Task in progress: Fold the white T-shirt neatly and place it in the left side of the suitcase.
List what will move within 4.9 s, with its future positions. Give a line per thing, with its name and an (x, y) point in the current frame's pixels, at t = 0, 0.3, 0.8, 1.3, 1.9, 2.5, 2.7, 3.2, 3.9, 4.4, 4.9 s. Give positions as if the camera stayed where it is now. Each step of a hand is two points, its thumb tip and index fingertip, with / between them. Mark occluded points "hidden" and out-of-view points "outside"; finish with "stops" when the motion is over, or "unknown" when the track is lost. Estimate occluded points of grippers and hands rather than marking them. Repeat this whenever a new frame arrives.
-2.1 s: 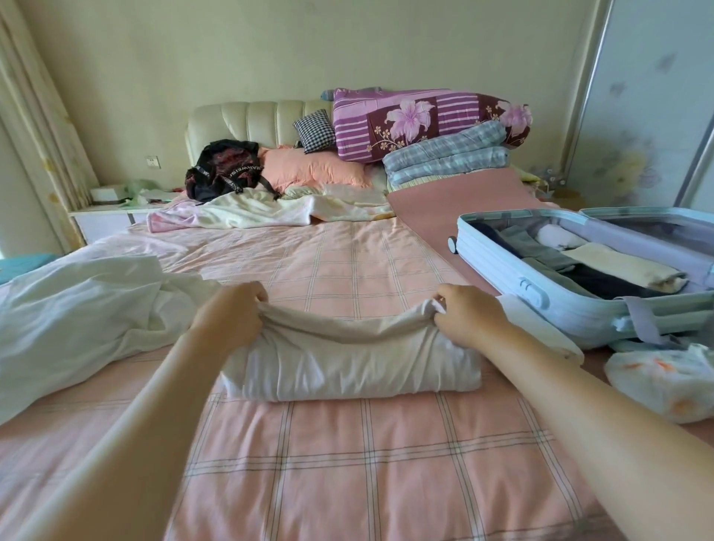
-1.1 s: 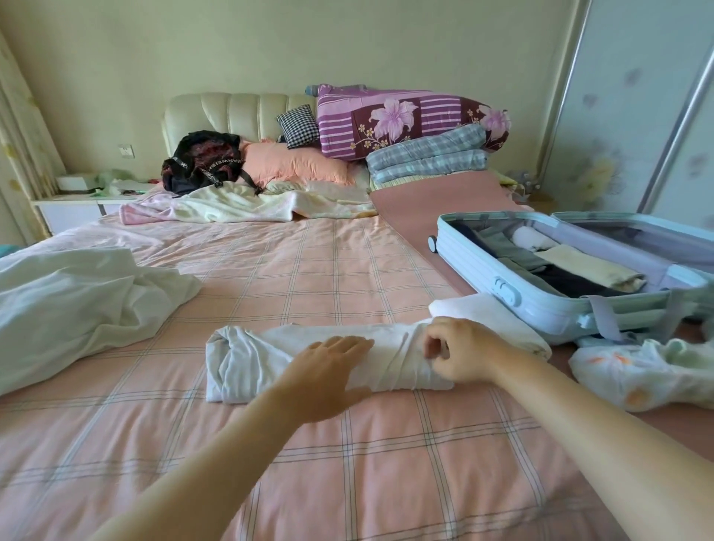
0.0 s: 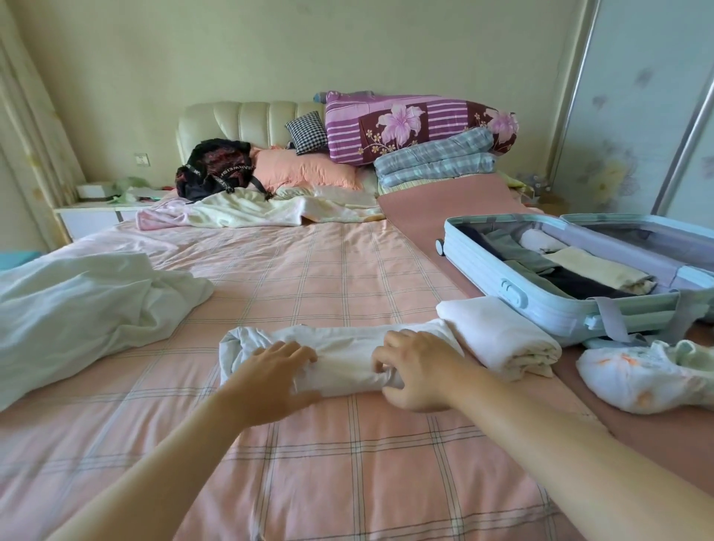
plain white T-shirt: (340, 359) (333, 361) (356, 358) (353, 355) (342, 363) (325, 359) (326, 361) (327, 364) (309, 372) (302, 372) (294, 358)
left hand: (323, 395)/(316, 363) (232, 353)/(229, 363) (224, 348)/(221, 371) (201, 385)/(201, 388) (325, 359)/(311, 338) (371, 383)/(385, 334) (356, 384)/(398, 346) (405, 348)/(394, 344) (325, 335)/(320, 343) (288, 327)/(299, 322) (323, 367)/(322, 360)
right hand: (383, 383)/(380, 370) (340, 354)/(345, 359) (281, 371)/(286, 338) (293, 389)/(294, 350) (384, 356)/(396, 340) (451, 359)/(435, 335) (451, 357)/(443, 336) (426, 347)/(438, 322) (349, 341)/(335, 311) (323, 345)/(309, 329) (362, 352)/(360, 344)

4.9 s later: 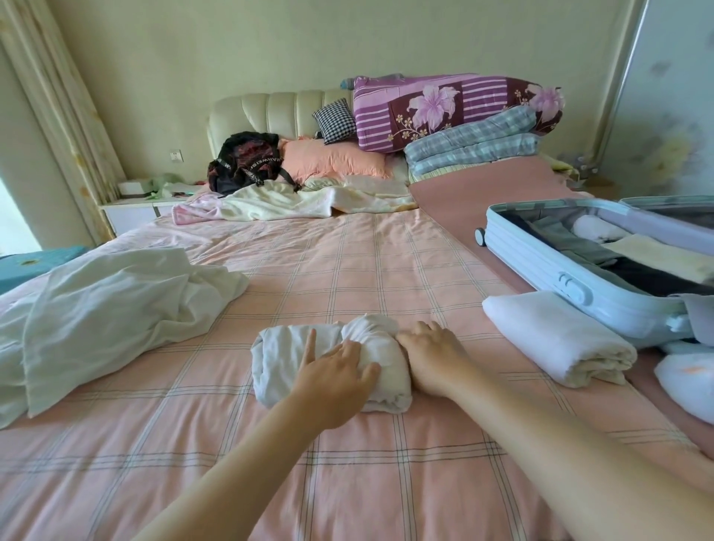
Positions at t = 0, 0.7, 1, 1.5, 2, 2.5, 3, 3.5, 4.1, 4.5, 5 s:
plain white T-shirt: (332, 357) (269, 365) (280, 361) (287, 363) (325, 369) (342, 366) (341, 358) (343, 345) (333, 350) (345, 358) (337, 368)
left hand: (365, 368)/(362, 361) (231, 309)/(245, 295) (248, 361)/(262, 342) (301, 415)/(279, 351) (273, 384)/(319, 345) (302, 331)/(311, 319) (295, 330)/(299, 329) (332, 397)/(315, 323) (347, 384)/(315, 343) (314, 345)/(312, 360) (333, 328)/(340, 326)
right hand: (404, 352)/(400, 343) (284, 317)/(277, 296) (314, 333)/(289, 317) (304, 358)/(281, 326) (340, 391)/(354, 372) (353, 314)/(359, 330) (369, 299)/(378, 308) (375, 297)/(391, 310) (346, 381)/(329, 322) (391, 328)/(375, 305) (341, 409)/(336, 333)

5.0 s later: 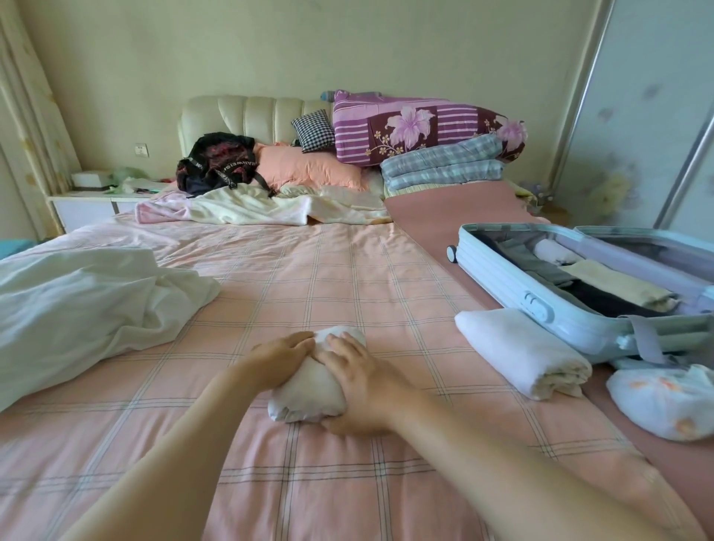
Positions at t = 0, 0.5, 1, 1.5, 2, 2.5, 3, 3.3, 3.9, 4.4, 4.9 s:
plain white T-shirt: (315, 379) (358, 354) (372, 337) (593, 241) (668, 270) (674, 276) (671, 286) (665, 278) (688, 278) (676, 286) (686, 281)
left hand: (311, 339)/(317, 337) (325, 353)/(331, 344) (357, 367)/(361, 310) (535, 263)/(552, 230) (605, 287)/(625, 288) (627, 274)/(631, 267) (642, 273)/(626, 280) (623, 273)/(629, 253) (678, 304)/(657, 267) (671, 308)/(626, 281) (601, 264)/(594, 265)
right hand: (318, 422)/(315, 344) (394, 377)/(378, 333) (404, 355)/(384, 325) (596, 270)/(579, 235) (657, 289)/(657, 293) (670, 287)/(666, 281) (638, 272)/(631, 279) (655, 268)/(649, 264) (686, 318)/(675, 300) (662, 288)/(644, 271) (634, 263)/(624, 252)

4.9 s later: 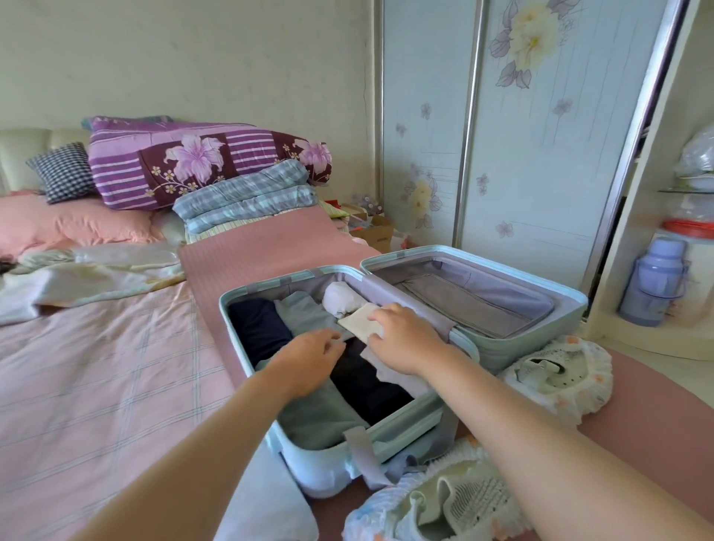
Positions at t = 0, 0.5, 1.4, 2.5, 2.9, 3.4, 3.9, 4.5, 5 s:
plain white T-shirt: (399, 368) (377, 357) stops
left hand: (341, 341)/(343, 336) outside unknown
right hand: (372, 332)/(369, 313) outside/(2, 437) outside outside outside outside outside outside outside

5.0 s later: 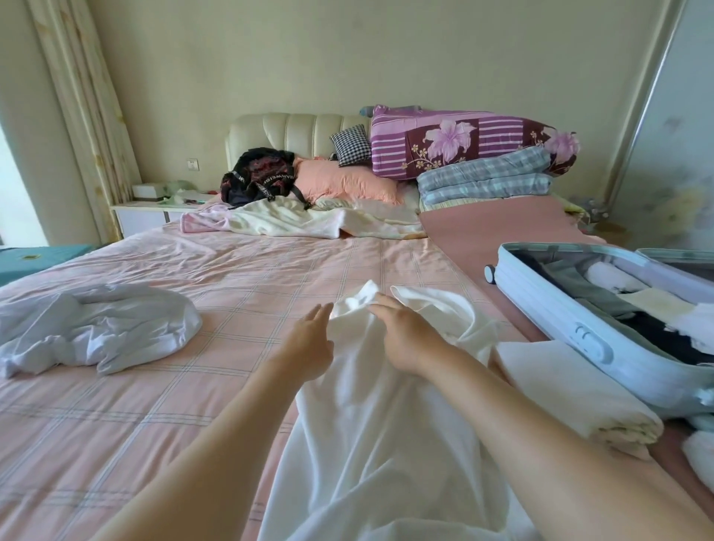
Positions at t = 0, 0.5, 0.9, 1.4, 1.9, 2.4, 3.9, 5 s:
white T-shirt with black logo: (385, 418) (394, 423) (398, 417) (377, 399) (363, 419) (373, 406) (343, 362) (245, 388)
left hand: (329, 341)/(330, 302) (368, 375)/(358, 391) (368, 347)/(358, 311) (276, 305)/(287, 299) (322, 357)/(327, 332) (334, 344)/(332, 345) (314, 268)/(325, 255) (171, 352)/(164, 354)
right hand: (396, 330)/(366, 303) (419, 388)/(417, 384) (390, 331)/(396, 346) (441, 329)/(430, 301) (424, 347)/(420, 338) (410, 331)/(411, 319) (348, 248)/(347, 247) (287, 307)/(289, 294)

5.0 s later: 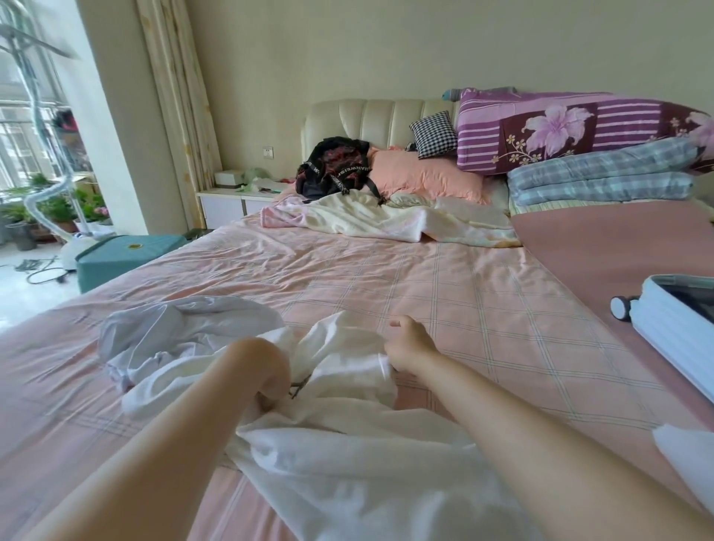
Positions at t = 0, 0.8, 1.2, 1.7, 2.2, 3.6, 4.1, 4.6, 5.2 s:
white T-shirt with black logo: (340, 429) (363, 426) (470, 386) (452, 406) (428, 405) (457, 423) (455, 475) (420, 498) (418, 520)
left hand: (271, 388)/(263, 385) (337, 293)/(354, 288) (518, 298)/(527, 258) (438, 347)/(450, 326) (393, 329)/(395, 332) (576, 534)/(535, 457) (380, 436)/(402, 425) (402, 526)/(431, 484) outside/(365, 478)
right hand: (388, 342)/(388, 325) (388, 329)/(390, 340) (611, 274)/(627, 291) (558, 352)/(529, 322) (503, 327)/(498, 332) (526, 436)/(524, 408) (541, 534)/(527, 463) (530, 493)/(532, 508) outside

